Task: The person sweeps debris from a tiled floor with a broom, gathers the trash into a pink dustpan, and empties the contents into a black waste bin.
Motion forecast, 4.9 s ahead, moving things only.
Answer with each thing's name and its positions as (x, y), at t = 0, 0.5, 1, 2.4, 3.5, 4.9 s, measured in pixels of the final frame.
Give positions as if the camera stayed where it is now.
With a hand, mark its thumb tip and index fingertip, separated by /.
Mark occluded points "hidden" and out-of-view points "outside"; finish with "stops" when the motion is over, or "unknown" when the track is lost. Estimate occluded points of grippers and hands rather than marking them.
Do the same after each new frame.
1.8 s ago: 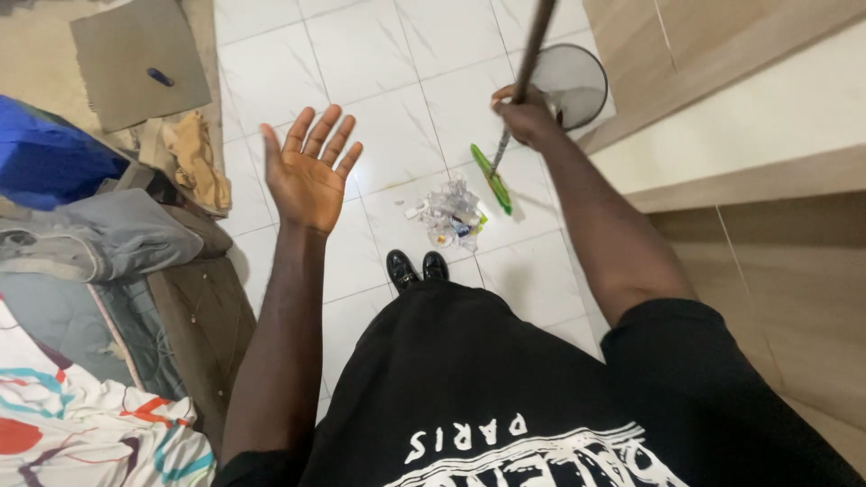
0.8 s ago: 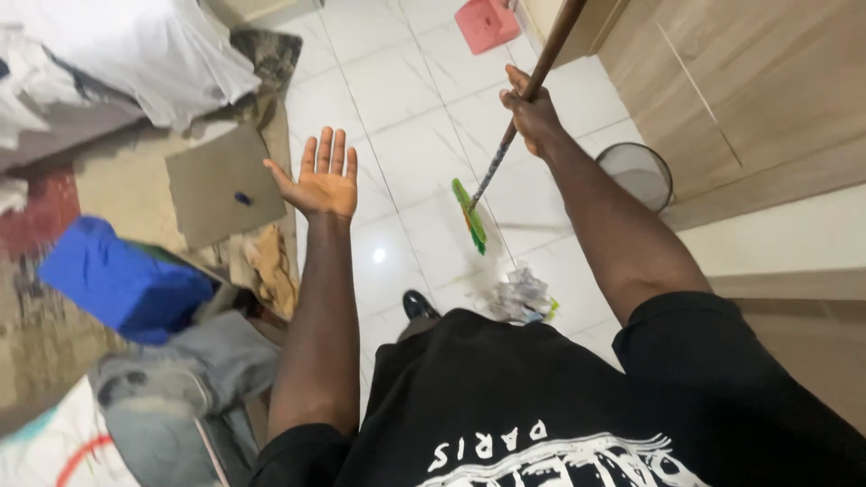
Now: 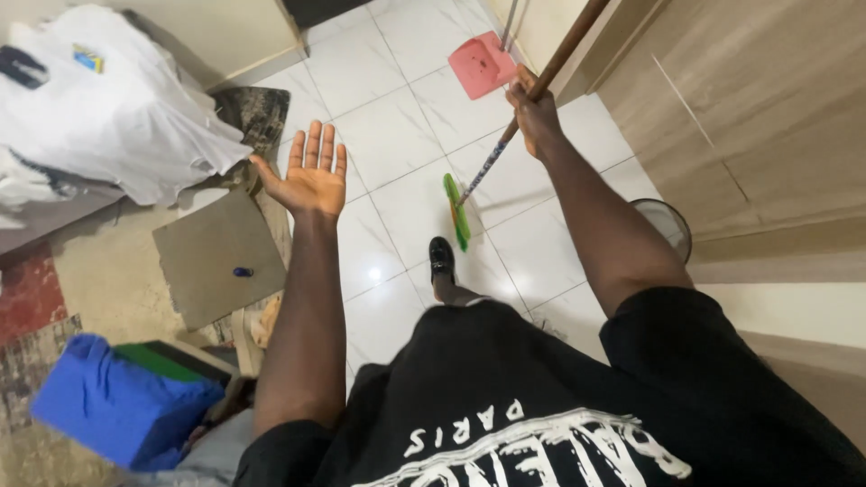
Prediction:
green broom with wooden handle: (511, 130) (508, 51) outside outside outside (487, 87)
pink long-handled dustpan: (483, 64) (483, 64) (483, 64) (483, 64) outside (500, 17)
left hand: (247, 158)/(302, 129) outside outside outside outside (551, 10)/(556, 13)
right hand: (511, 96)/(517, 79) outside/(517, 2) outside outside outside (508, 81)/(489, 93)

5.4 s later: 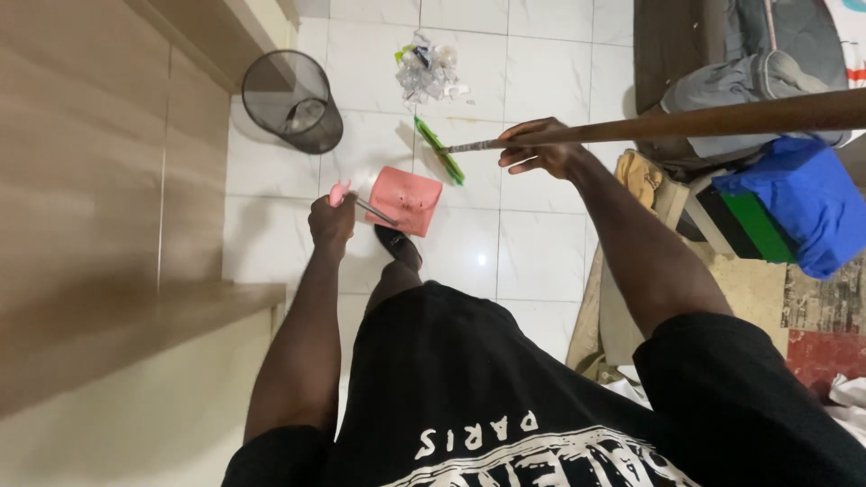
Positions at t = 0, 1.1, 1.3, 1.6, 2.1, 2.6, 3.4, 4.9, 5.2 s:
green broom with wooden handle: (503, 142) outside outside outside outside outside (485, 27) outside outside
pink long-handled dustpan: (403, 200) (391, 54) (398, 36) (398, 23) (388, 39) (383, 41) (382, 47) (377, 33) (372, 14)
pile of crumpled paper and wrappers: (429, 70) (429, 70) (429, 70) (429, 70) outside outside (398, 4) outside outside
left hand: (353, 194)/(352, 199) (359, 35)/(363, 49) (370, 23)/(371, 36) (370, 24)/(375, 32) (383, 42)/(375, 53) (382, 39)/(372, 50) (381, 48)/(372, 57) (369, 42)/(363, 48) (356, 23)/(356, 24)
right hand: (515, 132)/(504, 137) (509, 9)/(516, 3) outside outside outside outside (486, 30)/(491, 38) outside outside

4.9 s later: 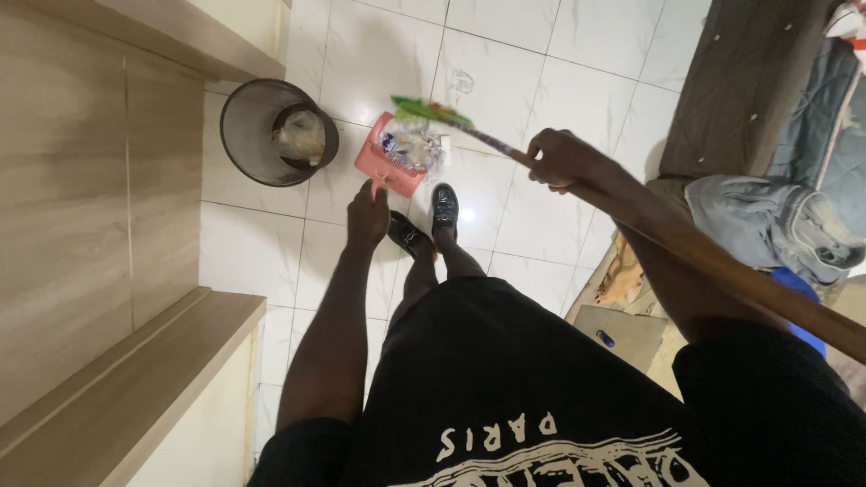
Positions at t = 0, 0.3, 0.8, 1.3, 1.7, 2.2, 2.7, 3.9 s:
green broom with wooden handle: (525, 160) (550, 165) (493, 196) (510, 201) (494, 198) (492, 186) (430, 189) (378, 181)
pink long-handled dustpan: (392, 154) (389, 166) (382, 176) (371, 198) (346, 211) (295, 253) (207, 337) (170, 264)
pile of crumpled paper and wrappers: (411, 143) (410, 148) (403, 152) (399, 161) (397, 135) (359, 125) (272, 157) (244, 161)
left hand: (382, 188)/(373, 180) (369, 203)/(369, 191) (383, 210)/(366, 199) (358, 259)/(343, 241) (337, 307)/(319, 275) (301, 361)/(277, 323) (264, 451)/(224, 418) (377, 314)/(361, 292)
right hand: (531, 173)/(535, 162) (560, 172)/(565, 173) (498, 208)/(511, 211) (518, 213)/(516, 181) (496, 217)/(497, 200) (501, 206)/(495, 184) (441, 208)/(430, 182) (386, 196)/(378, 176)

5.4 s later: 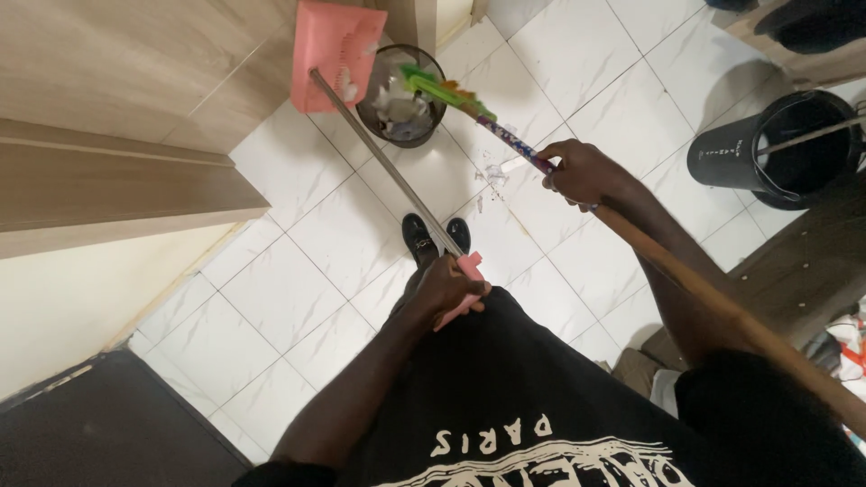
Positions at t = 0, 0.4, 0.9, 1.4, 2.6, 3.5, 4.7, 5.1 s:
green broom with wooden handle: (544, 166) (559, 172) (584, 177) (583, 156) (560, 245) (603, 207) (588, 229) (600, 240)
pink long-handled dustpan: (336, 57) (338, 60) (288, 128) (394, 188) (413, 190) (479, 195) (491, 179) (495, 181)
left hand: (488, 286)/(479, 277) (483, 273)/(477, 257) (401, 245)/(395, 228) (425, 256)/(430, 259) (432, 250)/(435, 254) (458, 205)/(455, 210) (477, 193)/(469, 188) (478, 187)/(473, 192)
right hand: (548, 182)/(542, 164) (564, 186)/(554, 170) (586, 184)/(587, 183) (587, 165)/(587, 167) (561, 258)/(562, 245) (597, 240)/(603, 231) (570, 250)/(574, 249) (595, 268)/(604, 253)

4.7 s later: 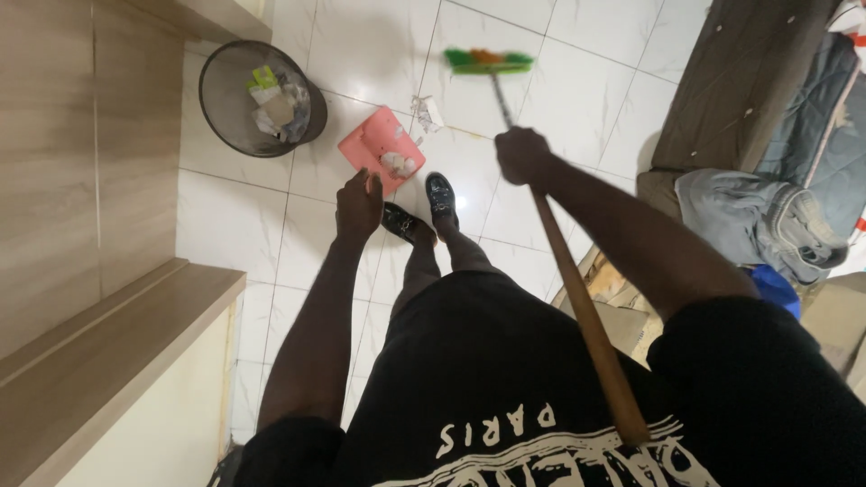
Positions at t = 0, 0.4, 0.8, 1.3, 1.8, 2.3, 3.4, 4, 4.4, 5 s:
green broom with wooden handle: (510, 127) (527, 131) (552, 122) (489, 170) (529, 170) (498, 190) (457, 201) (453, 198) (469, 191) (461, 167)
pink long-handled dustpan: (380, 150) (380, 154) (372, 165) (365, 156) (361, 159) (362, 159) (347, 171) (346, 177) (343, 183) (314, 188)
left hand: (375, 176)/(367, 172) (366, 175)/(370, 178) (357, 183)/(357, 190) (363, 177)/(354, 174) (367, 175)/(359, 176) (369, 177)/(362, 177) (348, 182)/(344, 191) (345, 191)/(340, 193) (329, 201)/(325, 201) (317, 202)/(314, 207)
right hand: (506, 160)/(510, 156) (539, 164)/(539, 141) (568, 140)/(565, 133) (501, 188)/(502, 179) (532, 186)/(535, 175) (508, 204)/(505, 192) (462, 217)/(465, 203) (459, 217)/(465, 209) (477, 207)/(481, 189) (464, 186)/(472, 175)

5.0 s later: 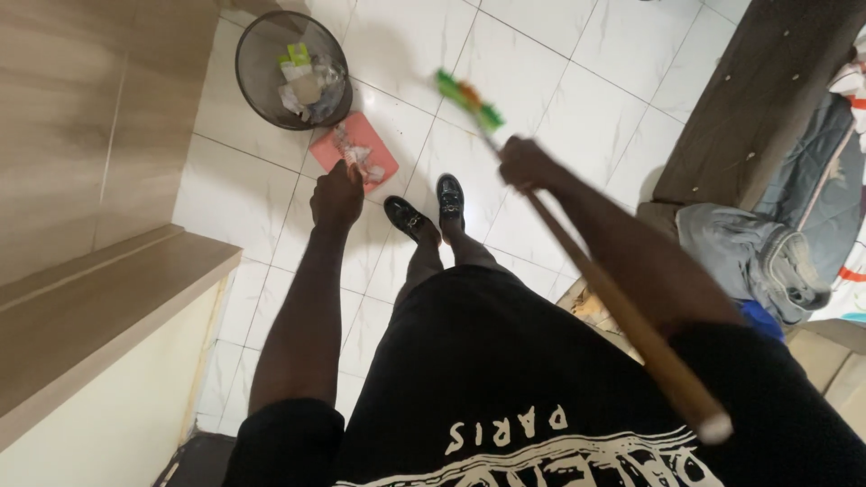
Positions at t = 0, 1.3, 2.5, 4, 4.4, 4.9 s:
green broom with wooden handle: (499, 154) (473, 158) (484, 191) (405, 227) (377, 226) (438, 143)
pink long-handled dustpan: (355, 153) (354, 145) (350, 172) (263, 237) (126, 277) (128, 158)
left hand: (357, 166)/(350, 172) (360, 161)/(352, 168) (332, 201)/(320, 199) (283, 281)/(267, 269) (233, 343)/(204, 322) (345, 237)/(305, 216)
right hand: (500, 173)/(509, 165) (470, 183)/(474, 173) (492, 204)/(493, 195) (410, 237)/(402, 212) (382, 247)/(376, 219) (440, 161)/(434, 145)

